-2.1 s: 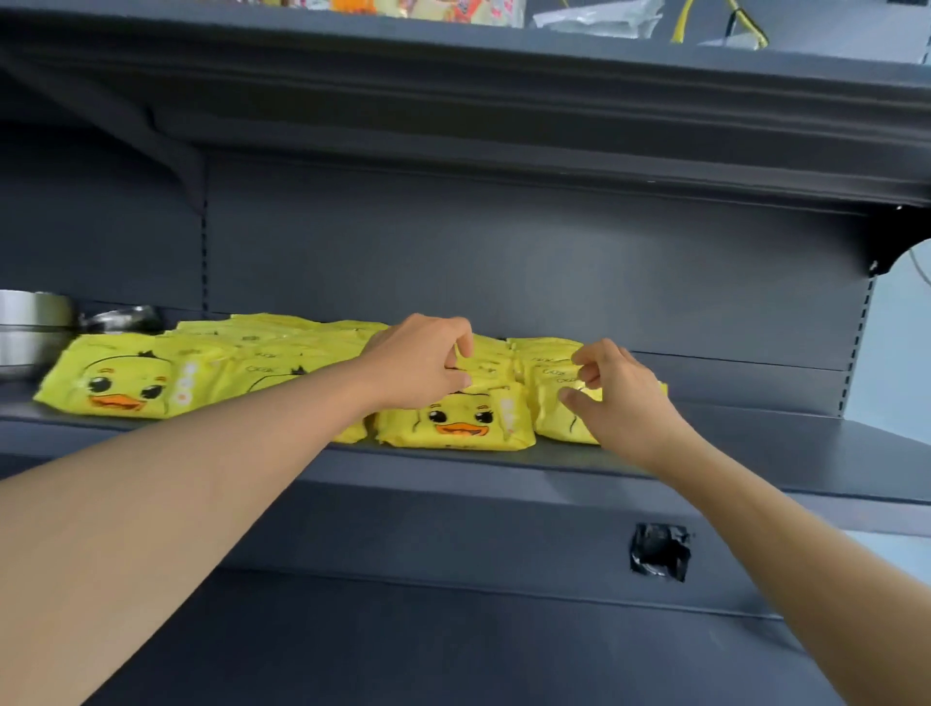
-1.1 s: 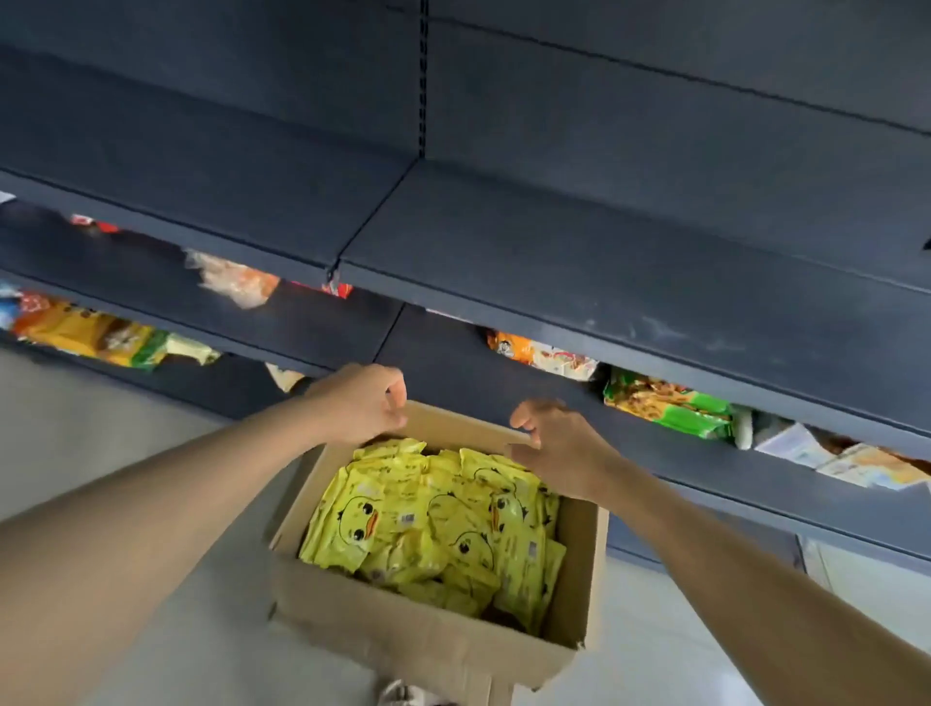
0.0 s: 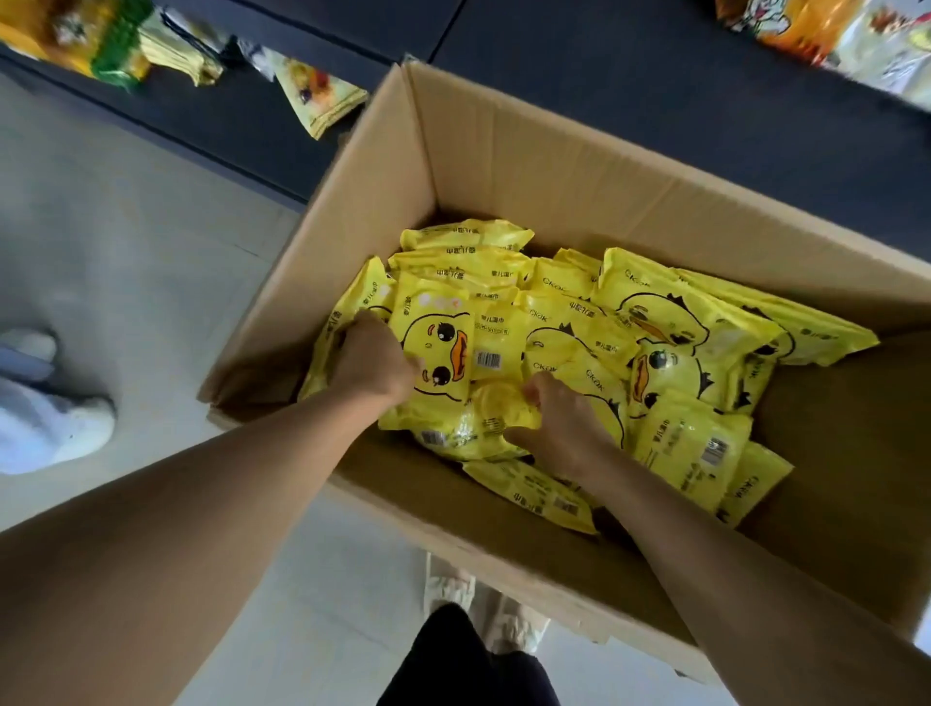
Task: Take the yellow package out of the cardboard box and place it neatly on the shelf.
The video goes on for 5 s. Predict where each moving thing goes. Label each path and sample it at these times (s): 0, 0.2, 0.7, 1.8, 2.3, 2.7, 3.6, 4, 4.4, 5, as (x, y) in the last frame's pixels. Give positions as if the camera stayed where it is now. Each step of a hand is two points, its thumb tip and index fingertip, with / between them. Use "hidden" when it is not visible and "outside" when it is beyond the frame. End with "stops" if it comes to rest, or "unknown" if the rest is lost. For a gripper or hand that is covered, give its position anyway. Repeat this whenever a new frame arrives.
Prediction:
yellow duck wipes pack: (433, 349) (442, 353) (467, 349) (455, 365) (473, 386) (491, 351) hidden hidden hidden hidden
yellow duck wipes pack: (577, 381) (577, 381) (583, 407) (570, 435) (575, 442) (661, 407) hidden hidden hidden hidden
left hand: (421, 355)/(372, 325) (427, 351)/(402, 348) (433, 333)/(418, 308) (433, 330)/(444, 331) (457, 336)/(444, 322) (482, 274)/(459, 261) unknown
right hand: (502, 430)/(523, 388) (514, 412)/(527, 418) (624, 367)/(651, 368) (582, 372)/(602, 366) (587, 400)/(597, 392) (714, 355)/(737, 379) unknown

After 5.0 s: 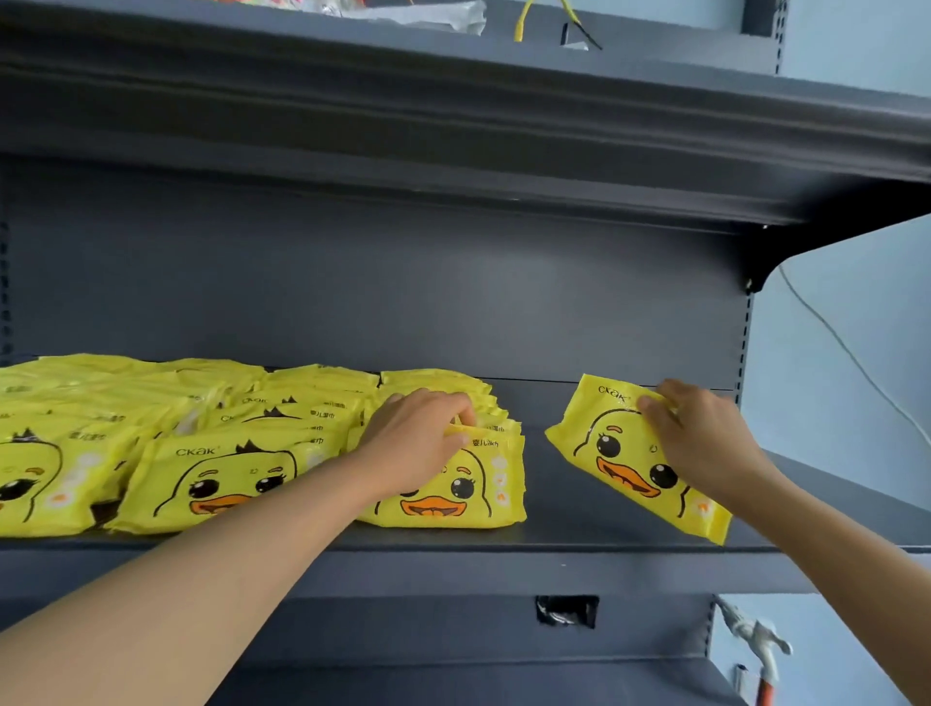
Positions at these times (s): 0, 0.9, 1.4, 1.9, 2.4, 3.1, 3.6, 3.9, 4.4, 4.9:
yellow duck wipes pack: (637, 459) (550, 396) (539, 410) stops
left hand: (471, 428)/(477, 418) (465, 360)/(467, 359) (469, 365)/(468, 364) (409, 354)/(411, 351) outside outside unknown
right hand: (644, 392)/(653, 422) (537, 364)/(543, 372) (530, 385)/(535, 366) (501, 351)/(504, 330) (157, 625)/(200, 547) outside outside outside outside outside

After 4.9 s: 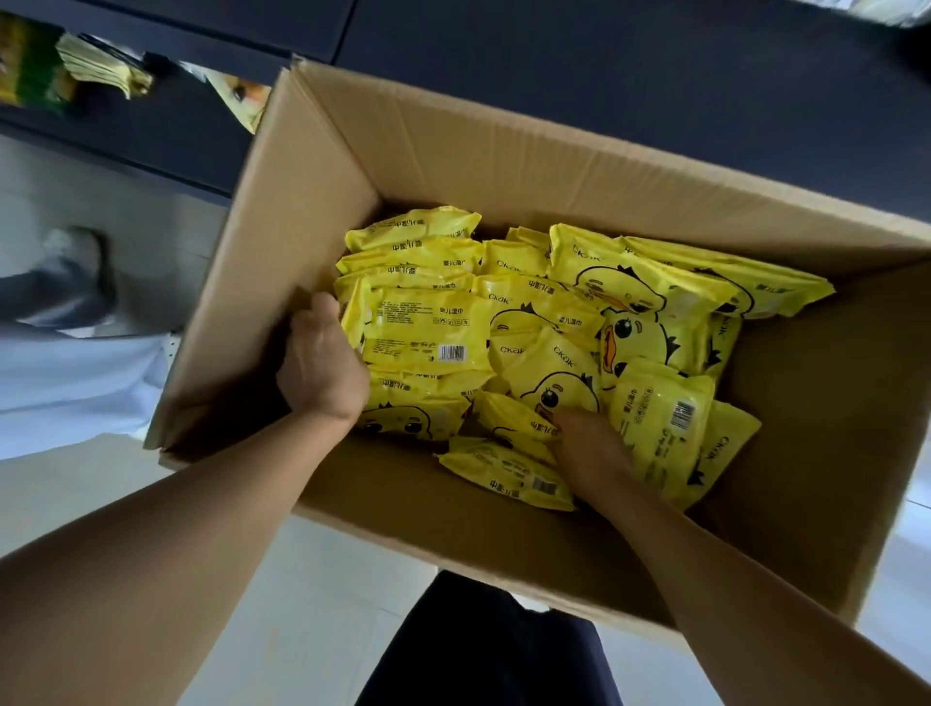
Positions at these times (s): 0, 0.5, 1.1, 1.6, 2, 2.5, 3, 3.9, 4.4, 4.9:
yellow duck wipes pack: (354, 317) (430, 355) (413, 360) (446, 249) hidden hidden hidden hidden hidden hidden
yellow duck wipes pack: (556, 384) (551, 381) (572, 374) hidden hidden hidden hidden hidden hidden hidden
left hand: (345, 340)/(330, 319) (435, 330)/(425, 320) (398, 299)/(407, 318) outside/(389, 63) unknown
right hand: (558, 433)/(547, 423) (601, 360)/(588, 326) (608, 341)/(624, 334) unknown

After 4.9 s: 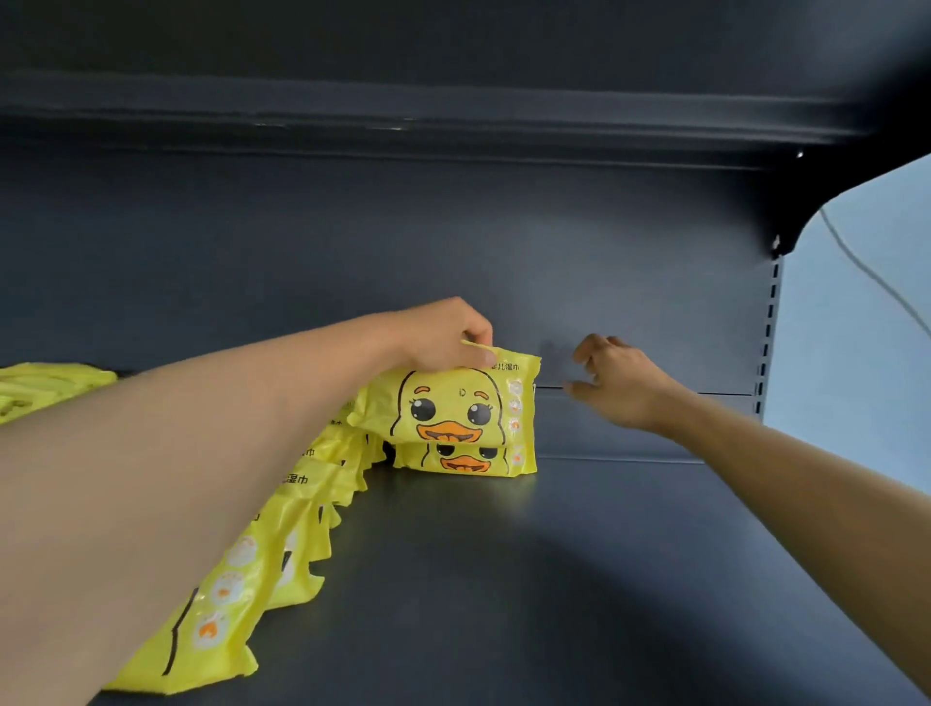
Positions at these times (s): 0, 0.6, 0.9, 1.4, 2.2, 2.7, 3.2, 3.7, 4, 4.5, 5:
yellow duck wipes pack: (448, 403) (456, 444) stops
left hand: (499, 359)/(485, 369) (465, 379)/(486, 380) (401, 374)/(407, 353) outside unknown
right hand: (564, 382)/(577, 355) (566, 409)/(577, 379) (522, 418)/(541, 380) (7, 619)/(148, 494) unknown

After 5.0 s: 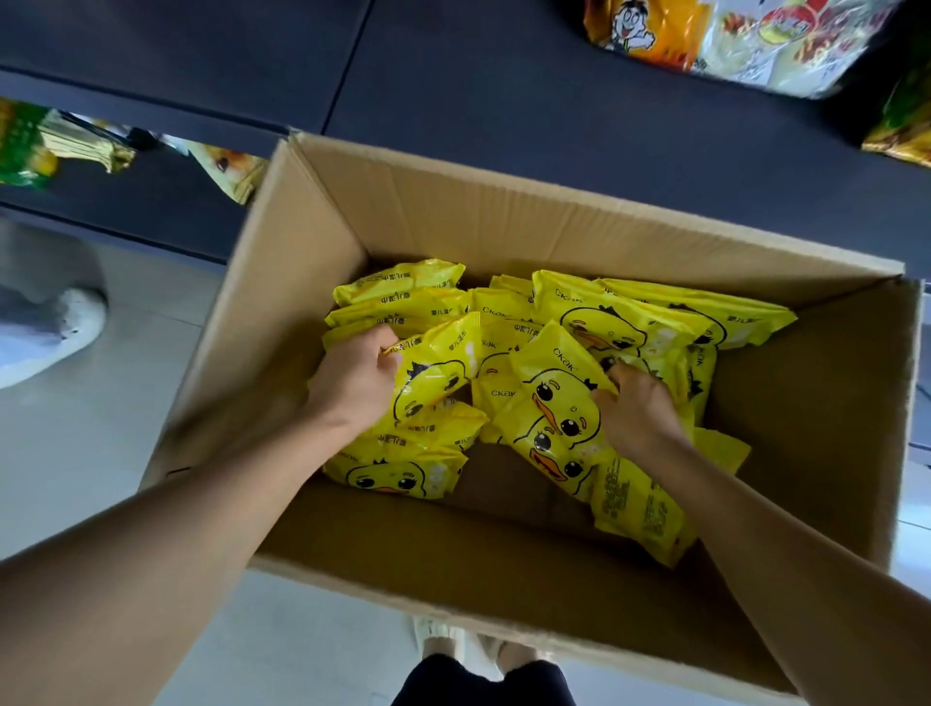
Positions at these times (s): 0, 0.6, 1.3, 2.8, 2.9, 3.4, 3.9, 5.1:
bunch of yellow duck wipes packs: (417, 373) (413, 407) (453, 249) hidden hidden hidden hidden hidden
bunch of yellow duck wipes packs: (559, 397) (557, 398) outside hidden hidden hidden hidden hidden
left hand: (393, 343)/(392, 337) (424, 371)/(403, 367) (489, 110)/(490, 145) unknown
right hand: (596, 386)/(608, 363) (586, 386)/(599, 359) outside unknown

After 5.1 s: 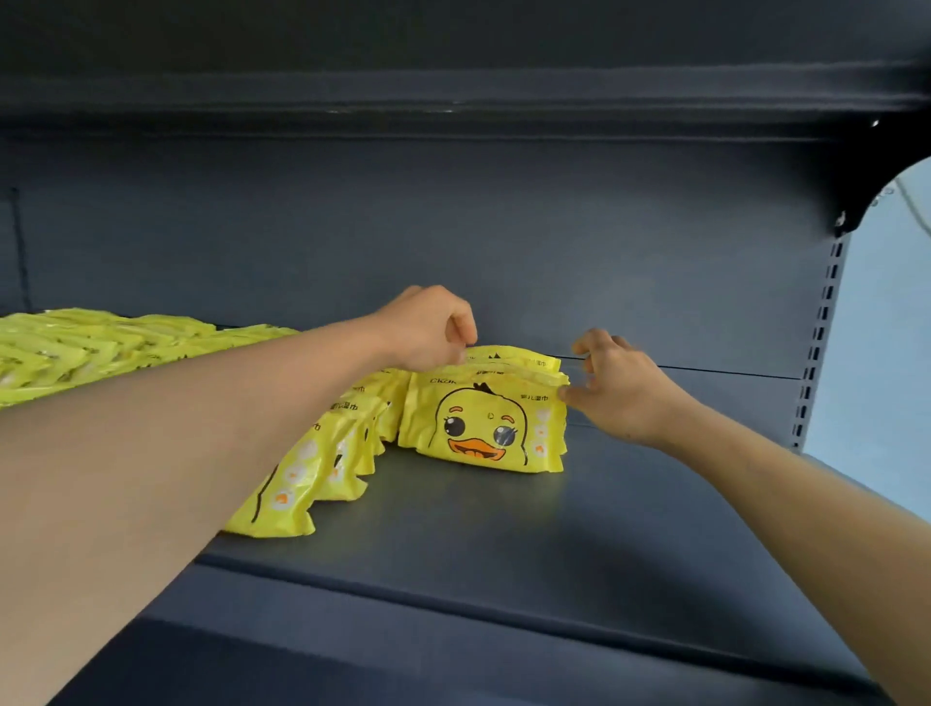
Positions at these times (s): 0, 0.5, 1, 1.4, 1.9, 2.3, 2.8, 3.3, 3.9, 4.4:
left hand: (467, 357)/(477, 344) (180, 391)/(206, 366) outside outside outside outside outside outside outside outside
right hand: (556, 381)/(573, 342) (298, 412)/(337, 365) outside outside outside outside outside outside outside outside

